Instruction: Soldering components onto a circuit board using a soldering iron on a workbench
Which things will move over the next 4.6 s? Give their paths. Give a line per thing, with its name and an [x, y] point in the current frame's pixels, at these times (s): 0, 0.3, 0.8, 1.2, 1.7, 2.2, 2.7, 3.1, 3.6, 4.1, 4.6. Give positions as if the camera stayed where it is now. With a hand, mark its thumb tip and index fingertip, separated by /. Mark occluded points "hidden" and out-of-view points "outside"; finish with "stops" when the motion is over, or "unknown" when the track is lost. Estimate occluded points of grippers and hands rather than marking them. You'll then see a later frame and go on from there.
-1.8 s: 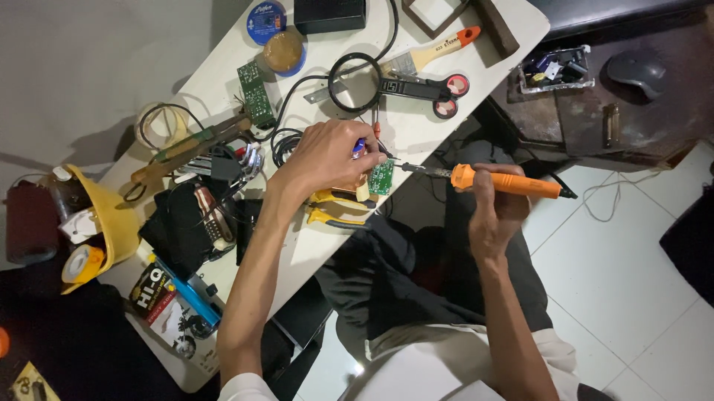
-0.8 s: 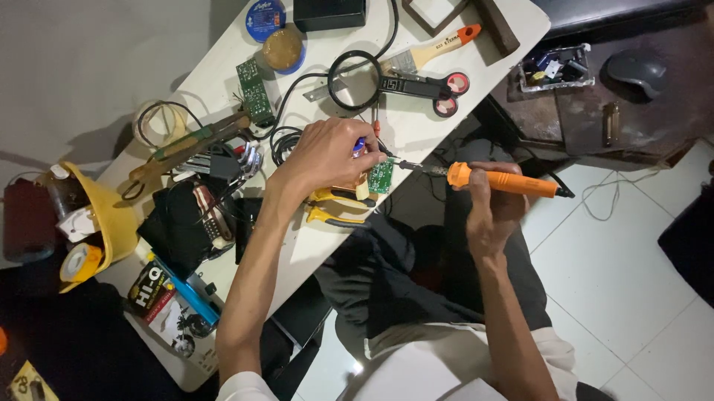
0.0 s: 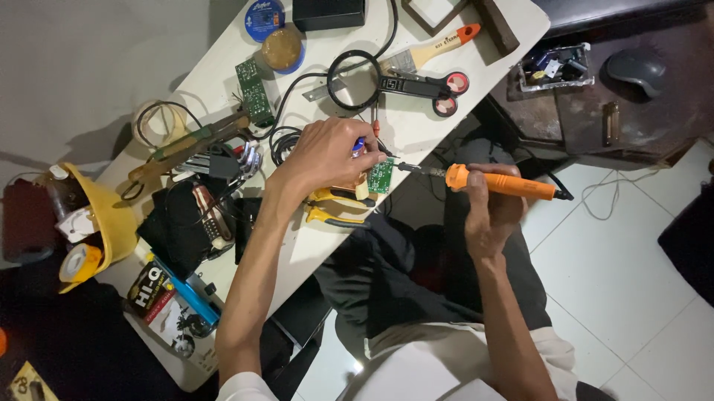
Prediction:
right hand: [478, 169]/[476, 169] [481, 169]/[477, 169] [480, 168]/[478, 167] [477, 167]/[475, 166] [478, 167]/[476, 168] [480, 168]/[475, 167] [481, 167]/[476, 168] [480, 167]/[476, 167] [486, 165]/[481, 166] [481, 169]/[479, 167] [492, 163]/[485, 164]

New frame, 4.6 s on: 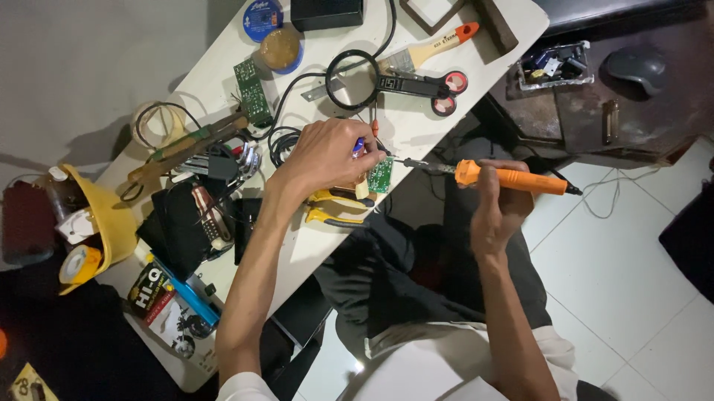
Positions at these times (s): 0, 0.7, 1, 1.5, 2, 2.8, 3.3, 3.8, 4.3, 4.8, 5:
orange soldering iron: [473, 173] [491, 156] [482, 159] [470, 159] [477, 166] [470, 179] stops
small blue spool of solder wire: [358, 146] [379, 158] [389, 164] [383, 166] [350, 156] [355, 154] stops
left hand: [373, 156]/[369, 156] [417, 171]/[413, 165] [429, 179]/[422, 176] [422, 180]/[420, 173] [368, 166]/[369, 163] [371, 164]/[369, 162] stops
right hand: [490, 163]/[484, 163] [482, 174]/[499, 166] [441, 183]/[476, 173] [445, 169]/[460, 168] [505, 172]/[491, 153] [491, 171]/[480, 171] stops

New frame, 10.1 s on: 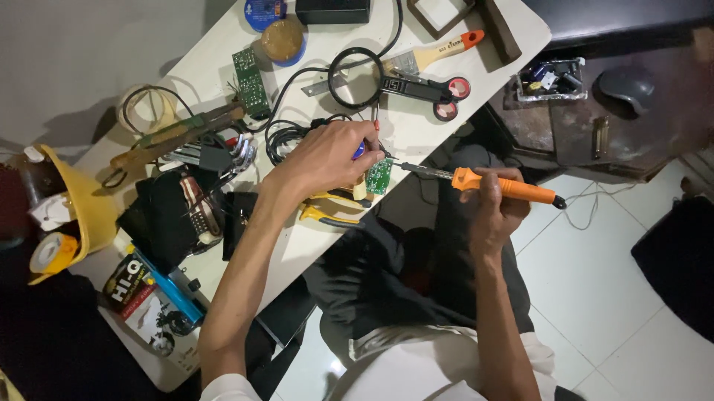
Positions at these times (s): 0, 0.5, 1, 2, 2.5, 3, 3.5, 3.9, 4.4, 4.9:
orange soldering iron: [470, 180] [491, 136] [457, 89] [444, 92] [442, 93] [444, 92] [443, 90] [438, 91] [457, 106] [436, 221]
small blue spool of solder wire: [359, 150] [353, 146] [340, 144] stops
left hand: [373, 159]/[371, 159] [366, 150]/[368, 152] [350, 151]/[345, 158] [348, 157]/[347, 163] [347, 157]/[343, 162] [348, 155]/[345, 162] [349, 157]/[346, 163] [348, 159]/[347, 166] [348, 156]/[346, 161] [348, 153]/[344, 158]
right hand: [493, 171]/[480, 170] [496, 142]/[525, 113] [470, 50]/[456, 75] [450, 59]/[444, 81] [442, 61]/[439, 84] [448, 62]/[446, 82] [447, 57]/[444, 82] [438, 60]/[436, 84] [468, 75]/[454, 99] [435, 229]/[442, 215]

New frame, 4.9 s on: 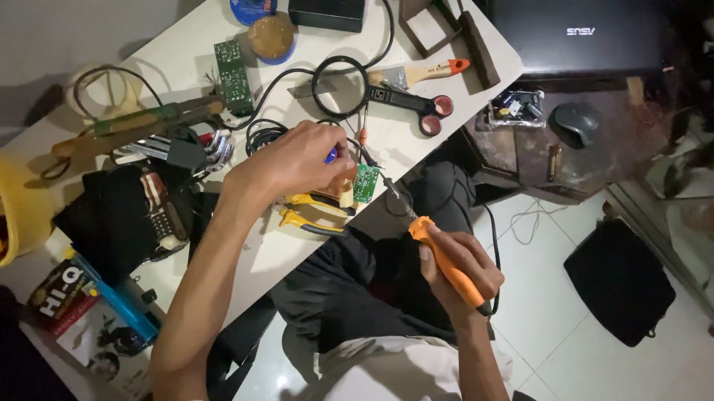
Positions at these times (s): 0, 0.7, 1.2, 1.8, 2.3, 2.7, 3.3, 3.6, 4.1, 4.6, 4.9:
orange soldering iron: [425, 233] [416, 233] [421, 233] [426, 228] [464, 138] [431, 105] [427, 109] [425, 108] [421, 108] [413, 106] [411, 105]
right hand: [423, 241]/[432, 227] [413, 245]/[416, 230] [419, 243]/[423, 229] [424, 237]/[432, 227] [493, 116]/[474, 135] [439, 73]/[433, 95] [434, 81]/[433, 102] [432, 82]/[433, 105] [426, 77]/[424, 96] [415, 74]/[420, 97] [411, 75]/[416, 96]

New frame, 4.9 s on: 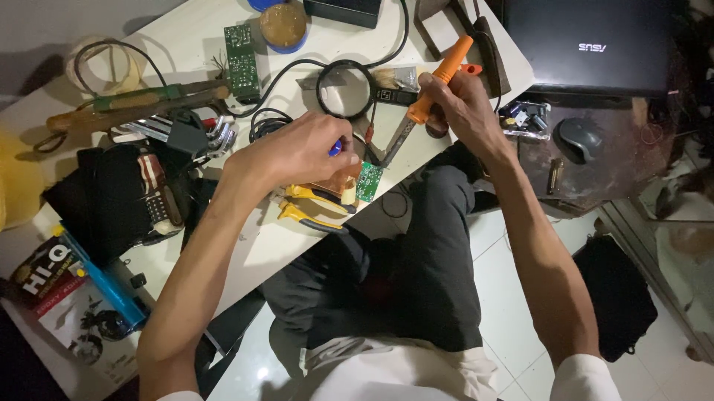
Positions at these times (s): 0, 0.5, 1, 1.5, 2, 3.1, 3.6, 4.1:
orange soldering iron: [421, 108] [459, 169] [418, 241] [415, 240] [414, 242] [418, 238] stops
right hand: [423, 78]/[426, 100] [472, 167]/[466, 167] [411, 254]/[421, 243] [408, 257]/[413, 244] [405, 258]/[412, 247] [414, 250]/[416, 241] [408, 252]/[415, 238] [415, 249]/[420, 238]

